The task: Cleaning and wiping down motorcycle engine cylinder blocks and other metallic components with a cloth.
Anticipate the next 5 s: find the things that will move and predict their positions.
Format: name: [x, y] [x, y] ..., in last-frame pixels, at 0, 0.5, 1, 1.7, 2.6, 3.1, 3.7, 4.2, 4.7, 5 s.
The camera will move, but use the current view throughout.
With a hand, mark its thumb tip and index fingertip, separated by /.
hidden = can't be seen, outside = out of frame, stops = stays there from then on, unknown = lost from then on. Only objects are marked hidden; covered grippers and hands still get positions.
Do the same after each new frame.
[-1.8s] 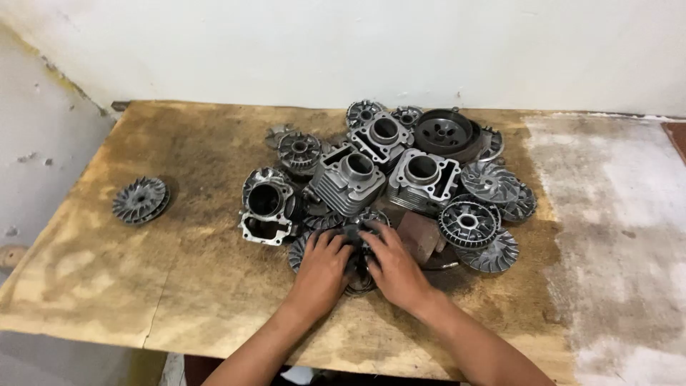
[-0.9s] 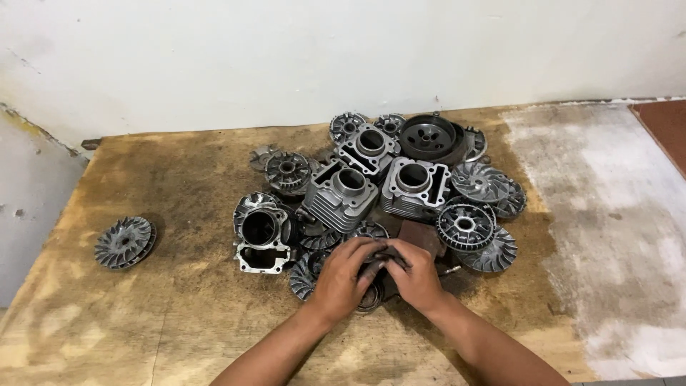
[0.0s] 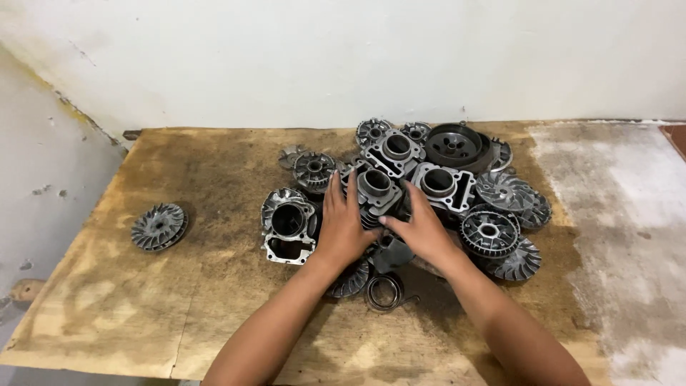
finned silver cylinder block: [367, 195] [373, 194] [374, 193] [397, 184] [358, 219] [353, 229] [369, 261] [367, 265] [369, 274] [373, 278]
dark gray wiping cloth: [392, 255] [392, 255] [392, 255] [392, 255] [392, 255] [394, 256] [405, 269] [402, 259] [404, 265] [410, 261]
left hand: [382, 232]/[351, 171] [380, 233]/[354, 171] [383, 231]/[353, 173] [401, 246]/[366, 180] [309, 218]/[327, 210] [310, 237]/[312, 208] [324, 252]/[332, 228] [322, 246]/[333, 229] [330, 254]/[342, 227] [333, 259]/[345, 231]
right hand: [380, 216]/[405, 180] [369, 217]/[398, 178] [370, 219]/[394, 184] [377, 241]/[420, 171] [369, 268]/[388, 180] [396, 274]/[381, 256] [392, 282]/[386, 271] [402, 278]/[391, 260] [404, 287]/[392, 269] [417, 284]/[405, 273]

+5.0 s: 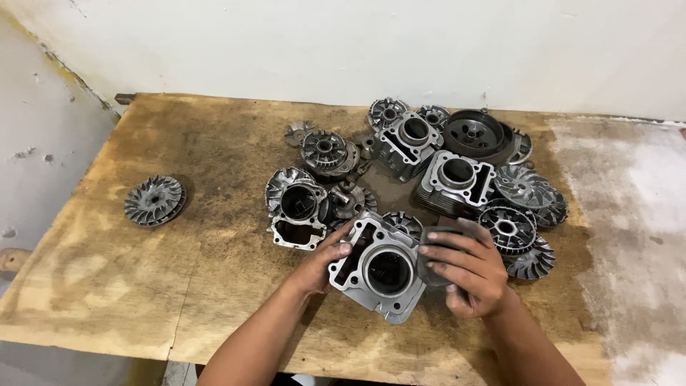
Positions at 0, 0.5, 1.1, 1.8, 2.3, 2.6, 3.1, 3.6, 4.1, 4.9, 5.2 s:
finned silver cylinder block: [381, 267] [382, 263] [380, 262] [375, 254] [372, 252] [372, 250] [372, 244] [367, 242] [367, 244] [364, 244] [361, 241]
dark gray wiping cloth: [438, 257] [439, 248] [443, 242] [432, 256] [435, 271] [433, 279] [429, 272] [424, 267] [417, 267] [414, 267] [406, 271]
left hand: [350, 251]/[358, 220] [347, 252]/[352, 222] [345, 248]/[353, 222] [338, 240]/[348, 220] [334, 233]/[361, 234] [334, 232]/[358, 234] [331, 229]/[357, 222] [327, 226]/[355, 223] [326, 225]/[352, 227] [316, 224]/[350, 217] [316, 225]/[351, 218]
right hand: [444, 283]/[431, 270] [443, 275]/[427, 258] [438, 276]/[427, 261] [424, 282]/[425, 276] [432, 286]/[428, 273] [421, 295]/[415, 276] [413, 284]/[413, 265] [408, 281]/[410, 258] [411, 299]/[403, 282] [393, 320]/[392, 280] [388, 334]/[386, 290]

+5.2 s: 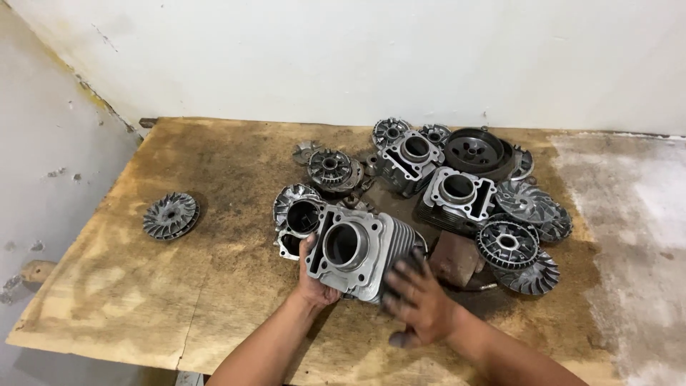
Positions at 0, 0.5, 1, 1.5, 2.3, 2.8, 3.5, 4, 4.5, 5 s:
finned silver cylinder block: [362, 254] [357, 251] [352, 250] [353, 251] [359, 251] [355, 252] [355, 260] [356, 262] [361, 272] [354, 260]
dark gray wiping cloth: [402, 281] [409, 261] [410, 256] [390, 291] [389, 282] [395, 249] [394, 279] [416, 251] stops
right hand: [387, 344]/[382, 299] [389, 314]/[393, 257] [396, 297]/[394, 258] [388, 344]/[380, 304] [378, 339]/[371, 291] [388, 295]/[378, 254] [384, 336]/[373, 295] [399, 271]/[394, 235] [424, 274]/[393, 239] [426, 278]/[401, 239]

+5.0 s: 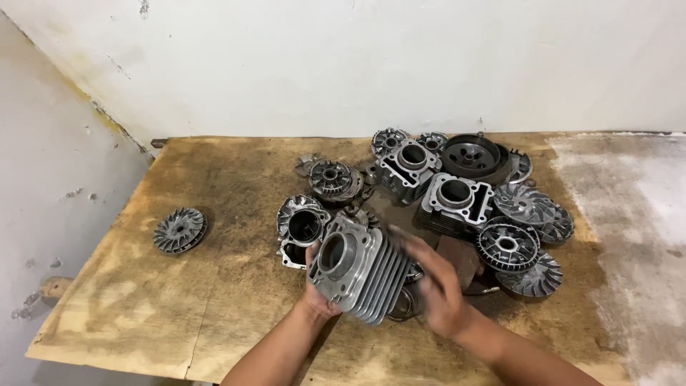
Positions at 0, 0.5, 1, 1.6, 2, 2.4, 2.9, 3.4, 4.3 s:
finned silver cylinder block: [357, 267] [356, 272] [355, 265] [369, 265] [364, 249] [367, 236] stops
dark gray wiping cloth: [407, 252] [408, 266] [403, 261] [416, 247] [390, 282] [386, 276] [399, 266] [372, 275] [381, 276]
left hand: [315, 240]/[354, 235] [316, 242]/[355, 236] [313, 240]/[352, 234] [315, 240]/[354, 233] [315, 238]/[354, 232] [324, 242]/[356, 236] [325, 245]/[354, 245] [327, 242]/[354, 262] [320, 239]/[350, 235]
right hand: [422, 280]/[397, 243] [417, 308]/[402, 269] [401, 306]/[392, 262] [423, 271]/[410, 231] [380, 328]/[375, 292] [368, 314]/[363, 283] [374, 290]/[389, 262] [352, 322]/[352, 277] [364, 307]/[364, 268]

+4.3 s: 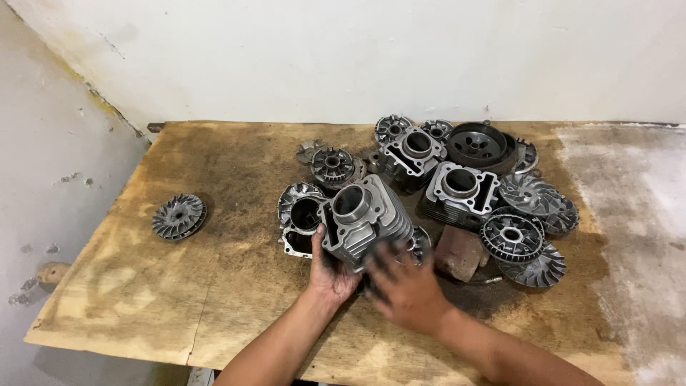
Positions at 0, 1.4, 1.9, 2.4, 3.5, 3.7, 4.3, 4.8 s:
dark gray wiping cloth: [383, 264] [406, 252] [386, 261] [403, 257] [382, 269] [404, 251] [396, 254] [380, 266]
left hand: [321, 226]/[351, 223] [326, 230]/[356, 223] [335, 235]/[351, 236] [339, 241]/[357, 228] [314, 232]/[348, 219] [310, 229]/[349, 215] stops
right hand: [365, 295]/[366, 256] [379, 275]/[404, 243] [367, 296]/[375, 258] [373, 284]/[395, 256] [364, 301]/[367, 274] [380, 277]/[393, 254] [375, 279]/[379, 259] [371, 295]/[366, 272]

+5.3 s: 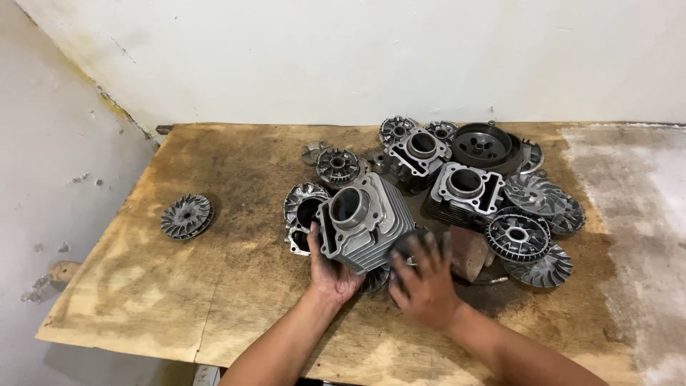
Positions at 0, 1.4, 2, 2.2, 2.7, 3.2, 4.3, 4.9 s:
finned silver cylinder block: [363, 223] [393, 251] [393, 247] [393, 238] [392, 255] [393, 251] [378, 243] [374, 242]
dark gray wiping cloth: [408, 251] [439, 229] [443, 219] [428, 205] [403, 238] [421, 217] [399, 255] [406, 237]
left hand: [313, 222]/[353, 219] [343, 251]/[360, 218] [374, 244]/[349, 224] [382, 258]/[361, 213] [399, 283]/[371, 228] [396, 287]/[364, 232] [381, 269]/[347, 234] [381, 269]/[342, 231]
right hand: [387, 275]/[395, 254] [425, 246]/[429, 210] [421, 251]/[433, 210] [441, 236]/[421, 204] [397, 282]/[397, 246] [405, 261]/[414, 212] [382, 299]/[389, 249] [389, 281]/[398, 240]

